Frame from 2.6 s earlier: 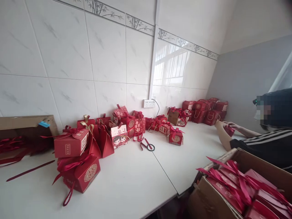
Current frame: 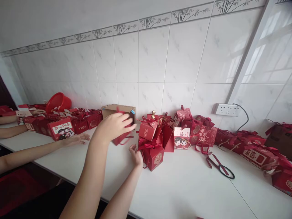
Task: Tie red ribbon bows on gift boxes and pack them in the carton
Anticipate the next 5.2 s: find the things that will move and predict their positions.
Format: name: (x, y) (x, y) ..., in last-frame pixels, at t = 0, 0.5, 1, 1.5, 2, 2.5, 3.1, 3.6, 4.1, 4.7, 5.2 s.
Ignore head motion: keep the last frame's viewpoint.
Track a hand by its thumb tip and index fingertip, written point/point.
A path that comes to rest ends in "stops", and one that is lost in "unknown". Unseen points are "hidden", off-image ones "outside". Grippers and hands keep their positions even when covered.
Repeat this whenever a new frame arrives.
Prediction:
red gift box with gold-lettered flap and bow: (148, 129) (148, 129) (148, 129) (148, 129) (148, 129) (143, 134) (200, 155) (192, 170) (185, 162) (183, 187) (184, 188)
hexagonal red gift box with gold emblem and rope handles: hidden (181, 168) (181, 168) (183, 195) (155, 186) (155, 182) (155, 182) (155, 182) (142, 163) (121, 150) (121, 150)
left hand: (126, 123)/(130, 123) (163, 125)/(162, 134) (139, 136)/(139, 137) (140, 153)/(141, 148) (143, 152)/(145, 156) (142, 156)/(145, 157) (143, 155)/(146, 157) (139, 191)/(134, 183) (162, 186)/(160, 172) (171, 185)/(164, 167) (168, 178)/(165, 170)

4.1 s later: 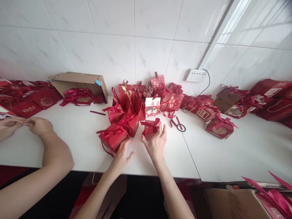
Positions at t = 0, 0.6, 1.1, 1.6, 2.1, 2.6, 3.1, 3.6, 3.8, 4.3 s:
red gift box with gold-lettered flap and bow: (151, 130) (149, 147) (150, 147) (153, 145) (153, 146) (153, 133) (152, 131) (152, 129) stops
hexagonal red gift box with gold emblem and rope handles: (114, 137) (91, 129) stops
left hand: (132, 151)/(131, 141) (138, 149)/(134, 137) (135, 146)/(134, 139) (141, 154)/(138, 140) (146, 135)/(146, 130) (147, 121)/(146, 124) (145, 121)/(144, 125) (145, 123)/(143, 128) stops
right hand: (143, 134)/(160, 124) (160, 146)/(164, 125) outside (156, 124)/(158, 122) (156, 131)/(162, 141) (161, 121)/(163, 129) stops

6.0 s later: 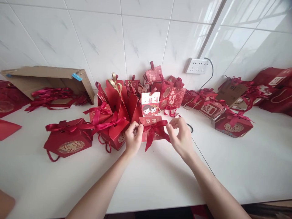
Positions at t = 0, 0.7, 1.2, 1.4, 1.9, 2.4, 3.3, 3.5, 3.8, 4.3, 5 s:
red gift box with gold-lettered flap and bow: (152, 128) (152, 132) (153, 134) (153, 134) (153, 139) (153, 134) (149, 126) stops
left hand: (141, 125)/(137, 133) (144, 124)/(142, 126) (152, 130)/(152, 127) (151, 130)/(151, 129) (152, 132)/(152, 130) (153, 134)/(153, 129) (142, 121)/(141, 125) (140, 122)/(139, 129) stops
right hand: (167, 124)/(169, 127) (154, 136)/(150, 133) (147, 148)/(144, 150) (146, 149)/(142, 152) (166, 125)/(169, 135) (164, 125)/(167, 134) (162, 122)/(162, 129) (162, 122)/(162, 128) (163, 121)/(163, 128) stops

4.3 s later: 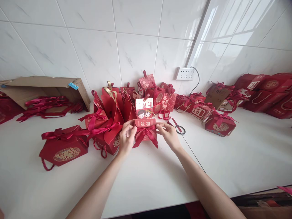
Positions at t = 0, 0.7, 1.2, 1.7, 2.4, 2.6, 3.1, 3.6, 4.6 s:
left hand: (136, 127)/(135, 134) (135, 125)/(135, 133) (136, 126)/(135, 129) (150, 142)/(149, 145) (151, 145)/(147, 150) (151, 146)/(148, 150) (150, 145)/(147, 148) (144, 137)/(143, 140) (144, 138)/(142, 141)
right hand: (156, 124)/(157, 130) (157, 123)/(156, 130) (150, 142)/(157, 115) (146, 147)/(161, 116) (145, 151)/(164, 118) (146, 150)/(164, 118) (145, 150)/(164, 118) (145, 142)/(161, 117) (145, 141)/(161, 117)

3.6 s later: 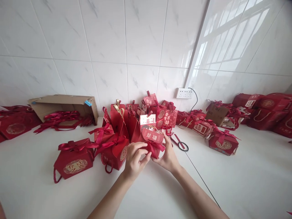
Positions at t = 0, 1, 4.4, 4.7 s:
red gift box with gold-lettered flap and bow: (152, 141) (151, 142) (168, 160) (182, 192)
right hand: (149, 156)/(164, 132) (149, 155)/(164, 133) (186, 154)/(168, 153) (204, 189)/(175, 184)

